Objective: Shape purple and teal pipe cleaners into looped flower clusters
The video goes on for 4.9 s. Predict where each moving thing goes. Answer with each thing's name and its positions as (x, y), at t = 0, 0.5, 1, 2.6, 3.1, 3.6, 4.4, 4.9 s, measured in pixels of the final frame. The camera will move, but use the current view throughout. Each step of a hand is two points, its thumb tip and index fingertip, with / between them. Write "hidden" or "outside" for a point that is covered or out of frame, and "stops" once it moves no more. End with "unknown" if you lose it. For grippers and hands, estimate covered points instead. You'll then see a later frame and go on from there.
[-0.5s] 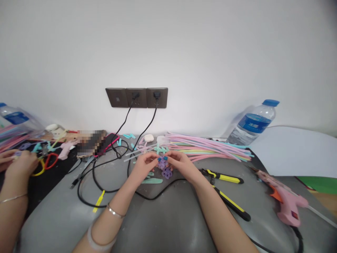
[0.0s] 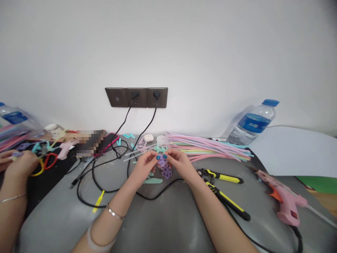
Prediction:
purple pipe cleaner flower: (162, 162) (162, 156) (163, 162) (150, 148) (147, 147) (148, 149) (143, 150) (143, 150)
left hand: (161, 157)/(161, 159) (162, 159)/(161, 158) (163, 162)/(161, 161) (146, 149)/(148, 151) (145, 149)/(148, 149) (146, 151)/(149, 150) (139, 153)/(139, 153) (143, 156)/(144, 153)
right hand: (163, 155)/(164, 158) (163, 156)/(164, 157) (163, 156)/(165, 161) (176, 152)/(169, 154) unknown

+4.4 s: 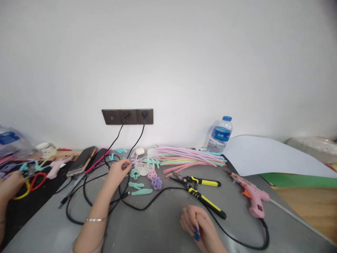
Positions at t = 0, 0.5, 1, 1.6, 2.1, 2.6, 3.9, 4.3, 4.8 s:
mint green pipe cleaner flower: (135, 173) (137, 170) (131, 165) (132, 162) (110, 158) (114, 164) (122, 173) stops
left hand: (131, 165)/(131, 166) (134, 168)/(136, 166) (130, 167)/(132, 164) (130, 166)/(134, 161) (105, 160)/(108, 161) (117, 163)/(120, 162) (123, 154)/(123, 151) (120, 155)/(121, 154) (123, 155)/(124, 151)
right hand: (187, 214)/(197, 231) (186, 214)/(196, 231) (187, 212)/(196, 229) (187, 210)/(195, 229) (189, 209)/(195, 226) (189, 209)/(195, 227) (191, 208)/(193, 222) stops

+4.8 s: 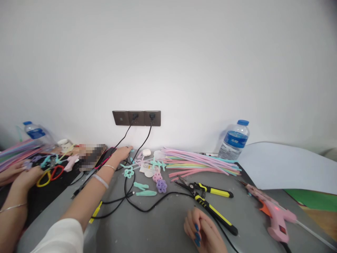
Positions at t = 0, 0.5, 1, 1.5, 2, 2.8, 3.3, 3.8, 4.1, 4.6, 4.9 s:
light blue pipe cleaner: hidden hidden (151, 173) (155, 171) (156, 172) (155, 169) (159, 164) (157, 161) (150, 158) (141, 166) (145, 164)
light blue pipe cleaner: (131, 149) (124, 142) (161, 175) (166, 166) (161, 171) (167, 170) (180, 159) (181, 163) (182, 161) (171, 172) (173, 168)
left hand: (131, 154)/(132, 150) (128, 149)/(127, 148) (163, 177)/(155, 182) (155, 169)/(158, 164) (154, 170)/(152, 158) (151, 166)/(150, 154) (145, 159)/(145, 152) (139, 156)/(139, 148) (130, 151)/(126, 144) (123, 150)/(118, 142) (122, 151)/(118, 144)
right hand: (196, 216)/(198, 232) (195, 216)/(198, 232) (161, 173)/(161, 175) (166, 159)/(163, 164) (155, 171)/(155, 173) (160, 168)/(160, 168) (175, 157)/(177, 162) (173, 158)/(175, 160) (175, 157)/(174, 155) (164, 176)/(159, 178) (171, 169)/(170, 173)

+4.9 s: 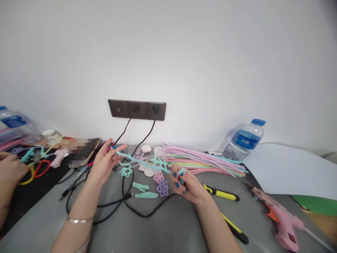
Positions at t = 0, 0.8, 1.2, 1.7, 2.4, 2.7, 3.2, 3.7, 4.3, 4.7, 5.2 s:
light blue pipe cleaner: (146, 164) (153, 154) (158, 155) (150, 144) (166, 152) stops
light blue pipe cleaner: (182, 171) (192, 158) (193, 167) (190, 160) (180, 164) (174, 165) (169, 166) (158, 173) (156, 175) (157, 170) (161, 168)
left hand: (119, 149)/(113, 139) (123, 149)/(115, 138) (130, 150)/(126, 140) (127, 150)/(126, 143) (137, 161)/(140, 159) (133, 166)/(137, 164) (135, 162)/(137, 161) (155, 174)/(157, 175) (154, 176)/(155, 175) (154, 170)/(153, 170) (154, 173)/(155, 172)
right hand: (179, 173)/(175, 177) (190, 154)/(193, 160) (193, 156)/(193, 162) (187, 159)/(190, 152) (177, 167)/(175, 160) (175, 168)/(174, 162) (169, 166)/(167, 159) (160, 174)/(159, 167) (159, 181)/(158, 175) (161, 171)/(162, 168) (163, 169)/(165, 164)

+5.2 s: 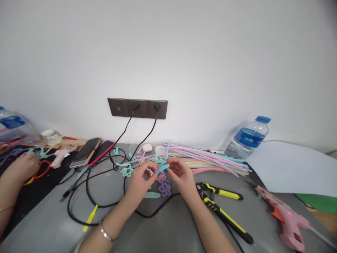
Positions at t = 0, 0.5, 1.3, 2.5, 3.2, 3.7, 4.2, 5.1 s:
light blue pipe cleaner: (163, 168) (164, 171) (161, 172) (159, 176) (158, 176) (160, 172) (162, 173) (161, 174)
left hand: (156, 173)/(157, 172) (158, 175)/(160, 175) (160, 174)/(158, 174) (161, 173)/(158, 176) (161, 172)/(158, 176) (161, 171)/(158, 175) (159, 176)/(160, 175) (159, 177)/(162, 179)
right hand: (165, 169)/(167, 163) (165, 171)/(164, 170) (164, 171)/(162, 169) (162, 175)/(164, 175) (162, 174)/(162, 176) (163, 174)/(164, 174) (164, 171)/(163, 171) (163, 174)/(164, 177)

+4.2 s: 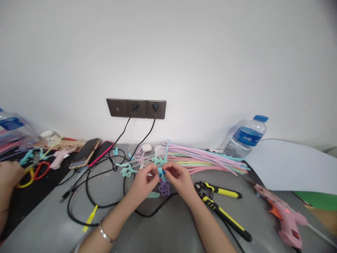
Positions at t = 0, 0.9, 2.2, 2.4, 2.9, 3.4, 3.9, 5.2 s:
light blue pipe cleaner: (161, 173) (160, 174) (162, 170) (162, 167) (158, 165) (154, 167) (152, 167) (147, 163)
left hand: (158, 176)/(159, 175) (158, 177)/(161, 178) (151, 164)/(147, 166) (149, 161)/(147, 160) (134, 151)/(133, 167) (126, 149)/(126, 163) (125, 149)/(126, 163) (123, 148)/(122, 163)
right hand: (163, 171)/(162, 170) (162, 174)/(163, 177) (181, 158)/(182, 153) (183, 157)/(183, 152) (182, 157)/(184, 157) (174, 162)/(173, 156) (174, 163)/(173, 153) (169, 164)/(171, 153)

